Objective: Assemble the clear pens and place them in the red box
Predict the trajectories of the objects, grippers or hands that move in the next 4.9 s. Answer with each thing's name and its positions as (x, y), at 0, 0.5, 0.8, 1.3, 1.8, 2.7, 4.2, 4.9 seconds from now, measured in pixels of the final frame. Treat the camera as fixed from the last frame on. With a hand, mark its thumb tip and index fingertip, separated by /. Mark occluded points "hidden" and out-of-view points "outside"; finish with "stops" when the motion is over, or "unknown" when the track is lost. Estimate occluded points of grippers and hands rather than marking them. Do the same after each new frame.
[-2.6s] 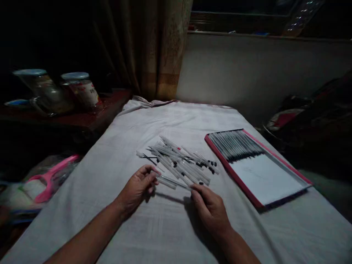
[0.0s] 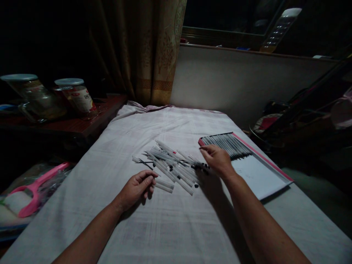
clear pen barrel: hidden hidden (157, 175) (144, 166) (144, 168) (145, 169) (153, 174) (154, 176)
left hand: (156, 177)/(156, 178) (153, 176)/(154, 176) (151, 181)/(154, 172) (138, 171)/(141, 166) (138, 173)/(144, 166) (141, 174)/(147, 168) (146, 179)/(152, 172) (148, 180)/(154, 174)
right hand: (203, 150)/(199, 149) (194, 159)/(194, 159) (167, 173)/(163, 173) (161, 170)/(158, 171) (189, 155)/(187, 156) (178, 159)/(175, 160) (167, 175)/(163, 172) (167, 177)/(163, 175)

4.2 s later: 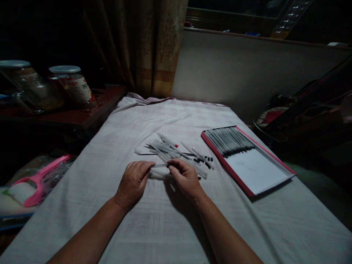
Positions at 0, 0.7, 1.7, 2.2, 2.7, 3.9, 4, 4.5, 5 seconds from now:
clear pen barrel: (156, 166) (156, 168) (157, 169) (159, 170) (160, 172) (185, 171) (186, 171) (179, 170) (177, 175)
clear pen cap: (137, 152) (137, 152) (137, 152) (137, 152) (137, 152) (141, 151) (139, 150) (145, 157) (160, 167)
left hand: (149, 171)/(155, 165) (150, 173)/(157, 166) (151, 174)/(157, 169) (152, 174)/(157, 169) (154, 176)/(159, 171) (141, 155)/(145, 152) (137, 152)/(140, 152) (148, 157)/(149, 148) (161, 167)/(156, 165)
right hand: (170, 167)/(166, 165) (170, 169)/(165, 168) (172, 172)/(169, 175) (173, 173)/(169, 170) (172, 176)/(170, 174) (194, 177)/(189, 176) (197, 177)/(193, 176) (193, 180)/(188, 174) (192, 183)/(185, 178)

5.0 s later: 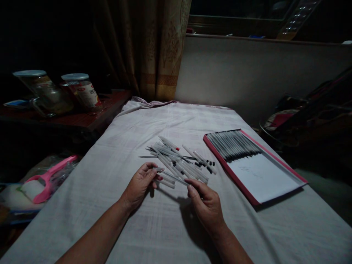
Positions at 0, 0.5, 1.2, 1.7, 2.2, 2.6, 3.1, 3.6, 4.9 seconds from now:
clear pen barrel: (176, 178) (176, 182) (174, 182) (231, 147) (225, 145) hidden hidden hidden hidden
clear pen barrel: (164, 183) (164, 183) (164, 183) (164, 183) (164, 183) (161, 179) (162, 178) (162, 174) (163, 168)
left hand: (159, 170)/(155, 168) (164, 175)/(162, 173) (167, 178)/(166, 178) (162, 170)/(162, 164) (162, 170)/(163, 166) (168, 183)/(172, 180) (168, 184)/(173, 180) (165, 179)/(171, 172) (157, 173)/(161, 169)
right hand: (190, 187)/(184, 182) (187, 189)/(180, 189) (185, 188)/(180, 194) (238, 142)/(236, 143) (231, 146)/(230, 145) (208, 161)/(206, 160) (210, 167)/(210, 170) (204, 165)/(201, 164) (203, 159)/(201, 160)

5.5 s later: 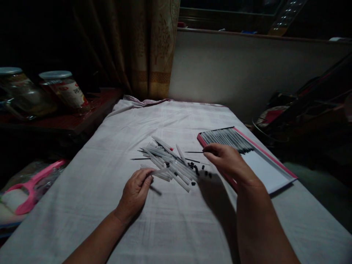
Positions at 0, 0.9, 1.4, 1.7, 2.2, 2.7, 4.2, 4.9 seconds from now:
black ink refill: (197, 152) (186, 165) (174, 171) hidden hidden hidden hidden hidden
black pen end plug: (193, 183) (193, 183) (193, 183) (193, 183) (182, 173) (171, 162) (167, 163) hidden
right hand: (205, 154)/(202, 154) (200, 164)/(198, 167) (185, 169)/(180, 169) (193, 170)/(190, 171) (195, 181)/(192, 183) (173, 163)/(170, 162) (170, 165)/(165, 163) (172, 167)/(167, 164)

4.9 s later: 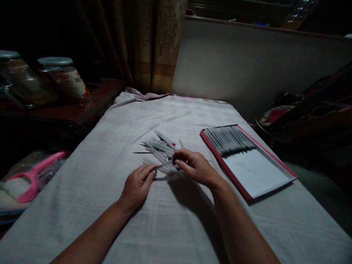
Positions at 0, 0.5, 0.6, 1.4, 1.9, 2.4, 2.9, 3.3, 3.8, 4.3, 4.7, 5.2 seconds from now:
clear pen barrel: (161, 166) (162, 164) (162, 165) (163, 166) (164, 167) (166, 168) (182, 168) (183, 166) (174, 173) (173, 173) (172, 172) (169, 176)
left hand: (154, 172)/(159, 167) (155, 172)/(160, 167) (155, 172)/(159, 167) (155, 173)/(160, 168) (156, 174)/(161, 168) (158, 175)/(164, 169) (146, 151)/(149, 148) (146, 149)/(146, 148) (152, 168)/(148, 164) (152, 169)/(144, 166) (151, 168)/(145, 164) (155, 170)/(149, 170)
right hand: (175, 162)/(170, 159) (175, 161)/(175, 165) (175, 161)/(173, 162) (175, 161)/(176, 167) (173, 160)/(185, 173) (175, 165)/(173, 168) (195, 172)/(190, 172) (197, 172)/(191, 168) (191, 179)/(185, 175) (190, 179)/(186, 175) (189, 180)/(185, 176) (184, 182)/(180, 178)

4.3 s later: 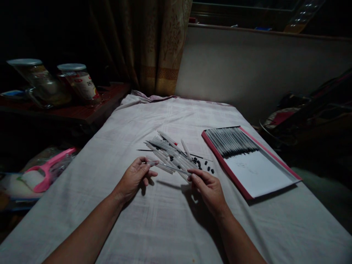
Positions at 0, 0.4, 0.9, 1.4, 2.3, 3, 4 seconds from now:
clear pen barrel: (174, 169) (172, 169) (170, 172) (171, 175) (224, 139) (222, 141) hidden
black ink refill: (200, 157) (200, 157) (200, 157) (200, 157) (200, 157) (200, 157) (192, 155)
left hand: (153, 165)/(147, 163) (153, 163)/(148, 161) (156, 166)/(151, 166) (161, 171)/(161, 172) (156, 162)/(155, 156) (158, 166)/(159, 162) (158, 167)/(160, 164)
right hand: (190, 175)/(186, 172) (189, 176)/(185, 173) (184, 178)/(180, 175) (182, 181)/(176, 181) (230, 141)/(228, 141) (228, 140)/(228, 142) (196, 154)/(195, 155)

